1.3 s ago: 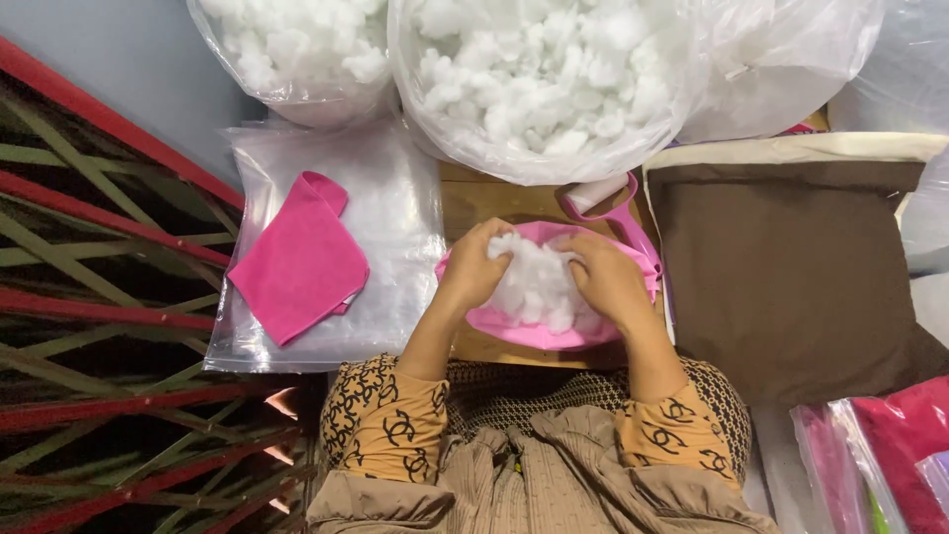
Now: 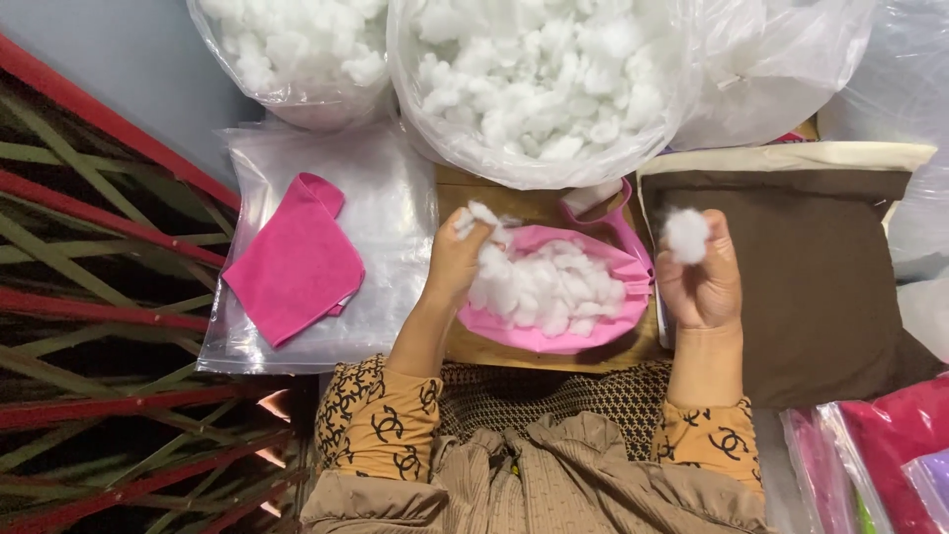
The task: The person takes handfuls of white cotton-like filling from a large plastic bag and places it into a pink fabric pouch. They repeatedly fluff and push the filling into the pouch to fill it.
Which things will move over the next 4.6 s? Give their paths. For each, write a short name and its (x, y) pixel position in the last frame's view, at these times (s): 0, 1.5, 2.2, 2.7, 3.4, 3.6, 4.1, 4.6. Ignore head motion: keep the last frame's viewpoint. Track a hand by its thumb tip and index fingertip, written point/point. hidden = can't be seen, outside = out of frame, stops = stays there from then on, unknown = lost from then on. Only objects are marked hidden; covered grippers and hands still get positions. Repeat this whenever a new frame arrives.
left hand: (498, 222)/(493, 218) (506, 299)/(516, 270) (505, 270)/(517, 216) (534, 265)/(531, 232) (526, 239)/(525, 225) (531, 261)/(531, 246) (544, 264)/(546, 251) (513, 239)/(511, 230)
right hand: (695, 240)/(702, 226) (552, 302)/(537, 287) (556, 281)/(540, 234) (572, 258)/(568, 244) (603, 245)/(599, 240) (599, 245)/(589, 223) (571, 268)/(566, 253) (674, 221)/(680, 207)

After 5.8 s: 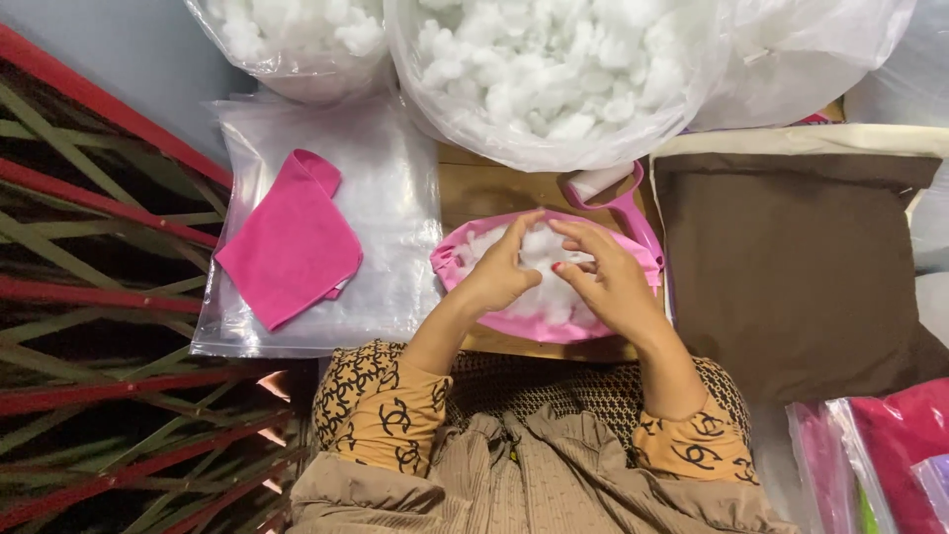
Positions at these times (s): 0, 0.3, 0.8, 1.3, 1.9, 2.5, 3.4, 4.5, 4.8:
left hand: (533, 283)/(547, 211) (527, 271)/(537, 209) (508, 268)/(528, 247) (535, 270)/(538, 245) (538, 262)/(543, 248) (495, 277)/(506, 263) (527, 264)/(532, 244) (553, 290)/(560, 240) (513, 275)/(528, 245)
right hand: (556, 267)/(552, 224) (587, 247)/(580, 233) (560, 267)/(558, 263) (556, 263)/(547, 244) (564, 256)/(559, 245) (561, 281)/(552, 262) (527, 277)/(523, 252) (551, 302)/(558, 242) (580, 302)/(574, 255)

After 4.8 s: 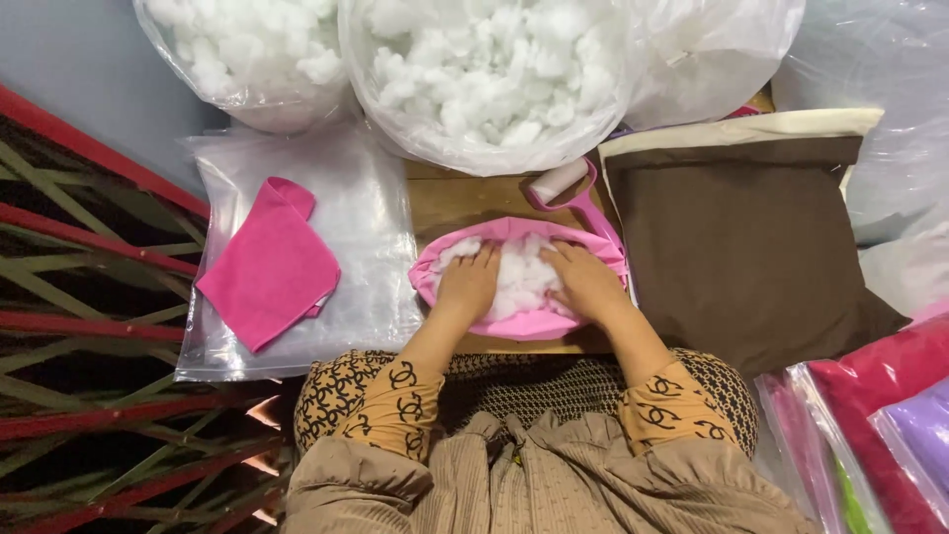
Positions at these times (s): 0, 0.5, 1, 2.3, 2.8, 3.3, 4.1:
tuft of white filling: hidden hidden hidden (533, 67) (523, 239) (524, 222) (582, 240)
left hand: (487, 278)/(498, 249) (512, 294)/(513, 253) (513, 201)/(514, 153) (508, 73)/(515, 58) (509, 234)/(505, 206) (505, 224)/(497, 199) (449, 257)/(459, 236)
right hand: (551, 297)/(541, 253) (525, 294)/(518, 256) (528, 205)/(522, 172) (545, 70)/(527, 35) (535, 253)/(536, 201) (541, 232)/(552, 198) (566, 253)/(572, 219)

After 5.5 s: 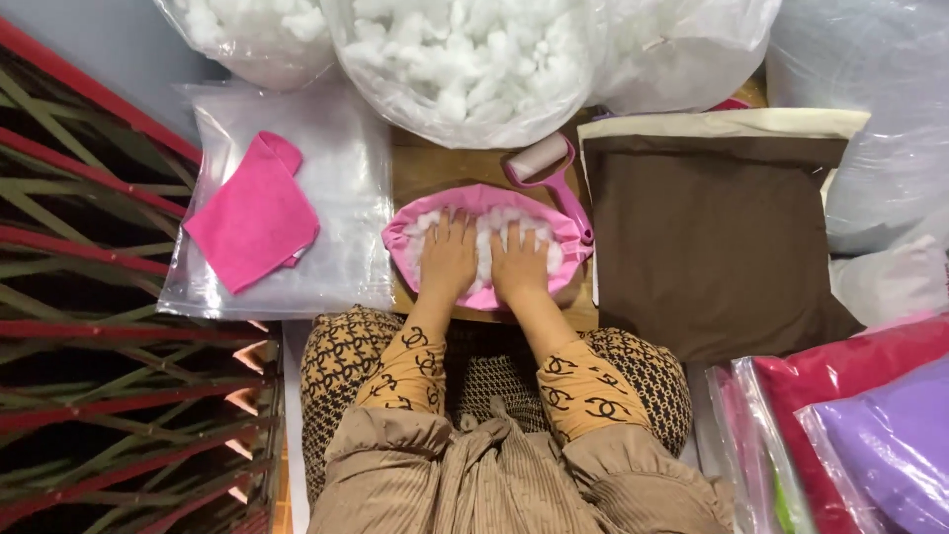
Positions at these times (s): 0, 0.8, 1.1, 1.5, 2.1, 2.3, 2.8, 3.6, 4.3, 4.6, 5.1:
tuft of white filling: hidden hidden (486, 50) (476, 125) (496, 207) (500, 196) (475, 219) hidden hidden hidden hidden
left hand: (473, 247)/(471, 218) (476, 106)/(474, 72) (458, 49)/(472, 32) (455, 134)/(467, 97) (481, 213)/(492, 182) (470, 206)/(479, 181) (484, 224)/(483, 185) (476, 208)/(486, 202) (479, 226)/(475, 214) (492, 240)/(495, 223) (492, 258)/(490, 216)
right hand: (499, 266)/(494, 234) (490, 109)/(488, 69) (520, 59)/(489, 30) (498, 147)/(482, 115) (506, 211)/(505, 191) (535, 192)/(538, 172) (482, 224)/(474, 209) (503, 213)/(501, 208) (504, 295)/(498, 288) (519, 259)/(516, 245) (496, 258)/(497, 216)

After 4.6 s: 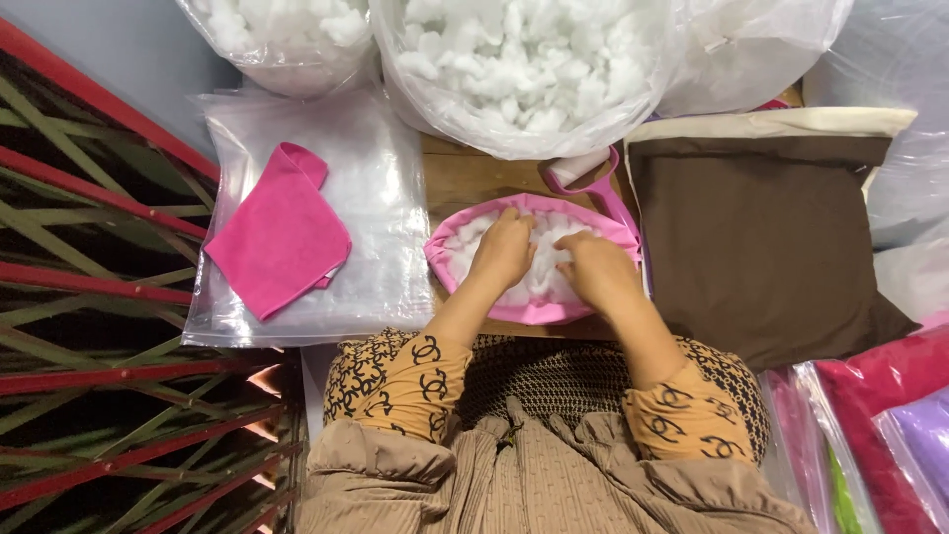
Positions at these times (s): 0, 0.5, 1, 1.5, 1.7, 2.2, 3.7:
handful of white filling: hidden hidden hidden hidden (521, 8) (560, 2) (546, 109)
left hand: (532, 248)/(533, 230) (538, 269)/(533, 224) (542, 251)/(535, 185) (512, 104)/(511, 7) (494, 60)/(502, 49) (516, 21)/outside (494, 120)/(504, 112)
right hand: (565, 268)/(559, 253) (541, 268)/(539, 223) (548, 247)/(539, 198) (527, 104)/(535, 5) (562, 64)/(549, 50) (607, 9)/outside (576, 43)/(597, 15)

